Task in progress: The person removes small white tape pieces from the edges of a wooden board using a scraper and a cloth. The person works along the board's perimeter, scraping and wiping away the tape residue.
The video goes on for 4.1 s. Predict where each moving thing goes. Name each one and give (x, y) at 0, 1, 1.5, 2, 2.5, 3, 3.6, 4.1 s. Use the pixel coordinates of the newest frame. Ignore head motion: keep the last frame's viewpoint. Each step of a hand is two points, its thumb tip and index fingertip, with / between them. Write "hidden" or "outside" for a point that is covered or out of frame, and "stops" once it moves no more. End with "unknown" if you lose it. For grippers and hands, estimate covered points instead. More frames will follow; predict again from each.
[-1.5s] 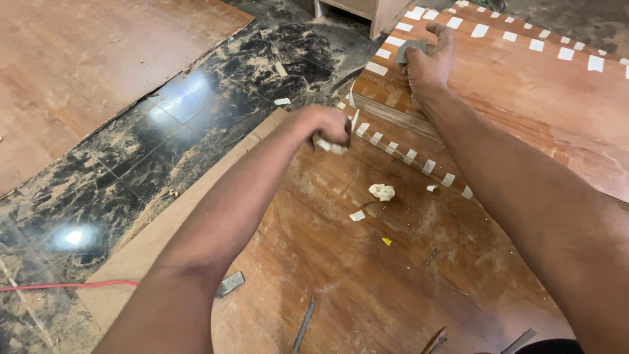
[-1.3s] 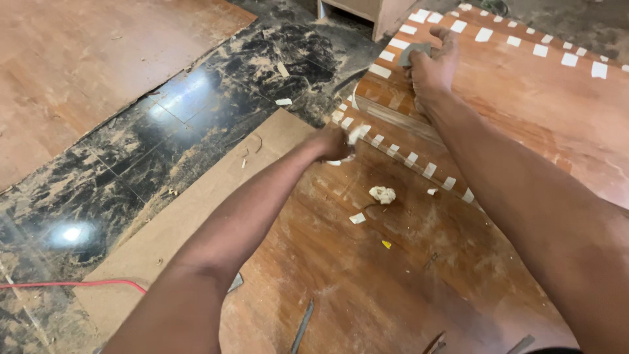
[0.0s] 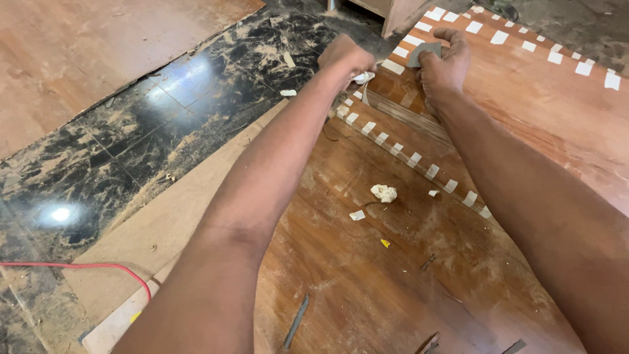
left hand: (374, 66)/(364, 69) (368, 72)/(364, 75) (362, 69)/(346, 33) (364, 70)/(352, 42) (367, 68)/(364, 67) (369, 72)/(355, 62) (374, 73)/(364, 71) (383, 79)/(357, 32)
right hand: (423, 55)/(436, 33) (422, 57)/(431, 38) (420, 57)/(427, 40) (421, 55)/(428, 38) (419, 57)/(425, 40) stops

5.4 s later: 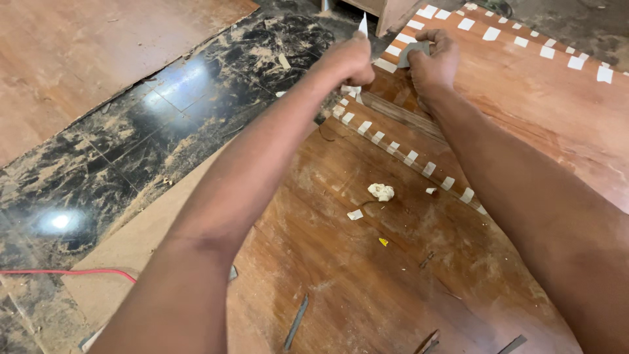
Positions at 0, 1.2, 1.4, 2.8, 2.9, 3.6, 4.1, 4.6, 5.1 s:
gray flat scraper: (413, 53) (413, 44) (412, 48) (529, 73) (587, 78) outside outside outside outside
crumpled wad of white tape strips: (351, 90) (362, 118) (356, 132) (337, 163) (366, 188) (542, 220) outside outside outside
left hand: (354, 77)/(352, 41) (356, 138)/(354, 138) (372, 123)/(367, 113) (351, 154)/(347, 151) (379, 187)/(373, 180) outside outside outside (603, 225)/outside
right hand: (414, 51)/(418, 35) (415, 46)/(420, 29) (416, 50)/(419, 31) (535, 73)/(543, 54) (593, 83)/(605, 62) outside outside outside outside

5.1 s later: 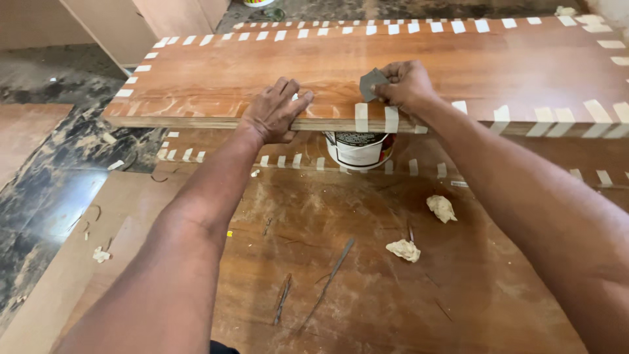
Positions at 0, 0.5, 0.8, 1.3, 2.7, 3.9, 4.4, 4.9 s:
gray flat scraper: (374, 85) (364, 85) (369, 83) (391, 68) (407, 85) (413, 85) (409, 79) (401, 81)
crumpled wad of white tape strips: (295, 96) (314, 93) (325, 91) (345, 87) (349, 82) (363, 90) (358, 121) (345, 144)
left hand: (290, 129)/(310, 93) (290, 135)/(311, 85) (302, 141)/(308, 83) (353, 102)/(355, 97) (350, 100)/(349, 92) (359, 97)/(361, 94) (364, 124)/(349, 125) (348, 108)/(341, 136)
right hand: (375, 89)/(378, 81) (365, 92)/(362, 78) (367, 88)/(366, 76) (389, 71)/(388, 68) (406, 89)/(405, 84) (414, 89)/(414, 83) (407, 83)/(406, 79) (400, 83)/(400, 80)

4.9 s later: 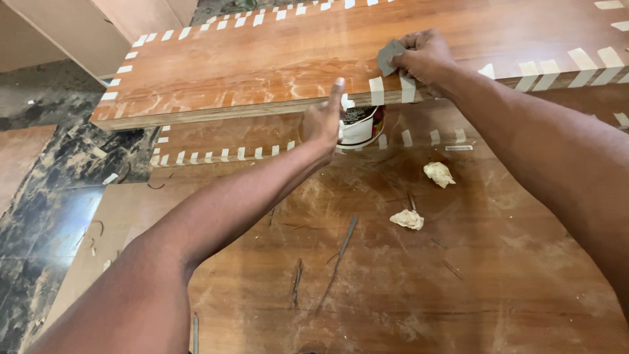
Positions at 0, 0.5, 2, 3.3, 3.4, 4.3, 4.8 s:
gray flat scraper: (391, 57) (391, 58) (415, 40) (414, 50) (412, 54) (425, 47) (446, 32)
crumpled wad of white tape strips: (341, 128) (336, 129) (358, 74) (378, 121) (377, 117) (369, 67) (404, 74)
left hand: (341, 90)/(335, 121) (350, 122)/(351, 136) (372, 74)/(374, 72) (389, 151)/(386, 147) (395, 177)/(389, 173) (376, 81)/(382, 62) (397, 67)/(396, 71)
right hand: (391, 59)/(390, 56) (391, 62)/(389, 58) (414, 42)/(414, 41) (413, 54)/(411, 47) (411, 54)/(409, 46) (420, 55)/(418, 47) (448, 33)/(449, 34)

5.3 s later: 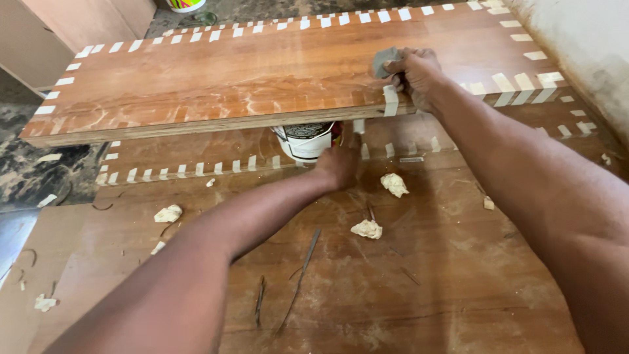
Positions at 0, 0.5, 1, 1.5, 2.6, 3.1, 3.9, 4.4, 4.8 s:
gray flat scraper: (387, 63) (394, 65) (396, 66) (396, 66) (427, 42) (430, 50) (423, 74) (459, 45) (451, 47)
crumpled wad of white tape strips: (358, 126) (356, 184) (344, 107) (349, 100) (392, 102) (388, 104) (382, 107) (402, 121) (397, 122)
left hand: (354, 175)/(349, 150) (370, 150)/(372, 153) (353, 86)/(346, 67) (357, 114)/(354, 77) (382, 102)/(383, 112) (352, 160)/(351, 151) (382, 86)/(386, 69) (406, 86)/(410, 93) (387, 149)/(391, 134)
right hand: (386, 62)/(394, 62) (396, 67)/(393, 65) (397, 69)/(394, 65) (396, 71)/(393, 68) (428, 42)/(430, 43) (430, 52)/(427, 51) (422, 75)/(418, 72) (459, 47)/(458, 42) (454, 48)/(454, 45)

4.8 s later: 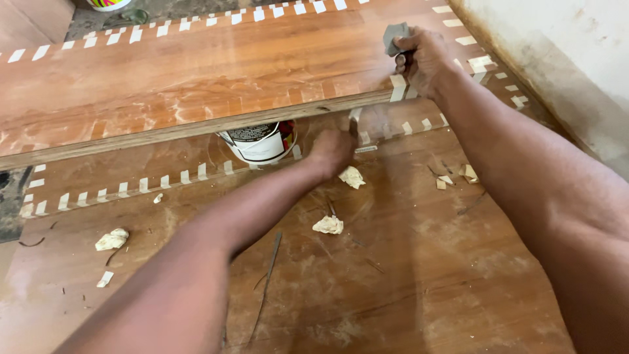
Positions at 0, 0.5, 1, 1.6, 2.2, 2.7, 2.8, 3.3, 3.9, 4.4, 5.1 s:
gray flat scraper: (397, 38) (455, 21) (482, 61) (472, 123) (494, 119) (509, 165) (514, 180) (527, 202) (546, 213) (554, 230) (518, 161)
long wooden board with taped edges: (229, 67) (215, 69) (227, 69) (204, 76) (218, 81) (256, 80) stops
crumpled wad of white tape strips: (355, 116) (323, 99) (283, 77) (247, 89) (374, 88) (443, 118) (446, 128) (452, 148) (518, 158) (480, 190) (403, 244)
left hand: (347, 144)/(350, 129) (346, 150)/(345, 136) (294, 113)/(272, 83) (265, 110)/(237, 90) (363, 101)/(373, 87) (438, 131)/(459, 107) (441, 140)/(470, 123) (457, 139)/(454, 142) (511, 139)/(504, 142) (488, 205)/(497, 193) (399, 251)/(393, 239)
right hand: (400, 39)/(400, 36) (452, 26)/(473, 10) (466, 72)/(483, 65) (473, 125)/(473, 128) (499, 124)/(502, 120) (514, 164)/(527, 143) (518, 177)/(531, 157) (533, 198)/(542, 185) (554, 211)/(560, 198) (560, 227)/(565, 218) (519, 167)/(524, 156)

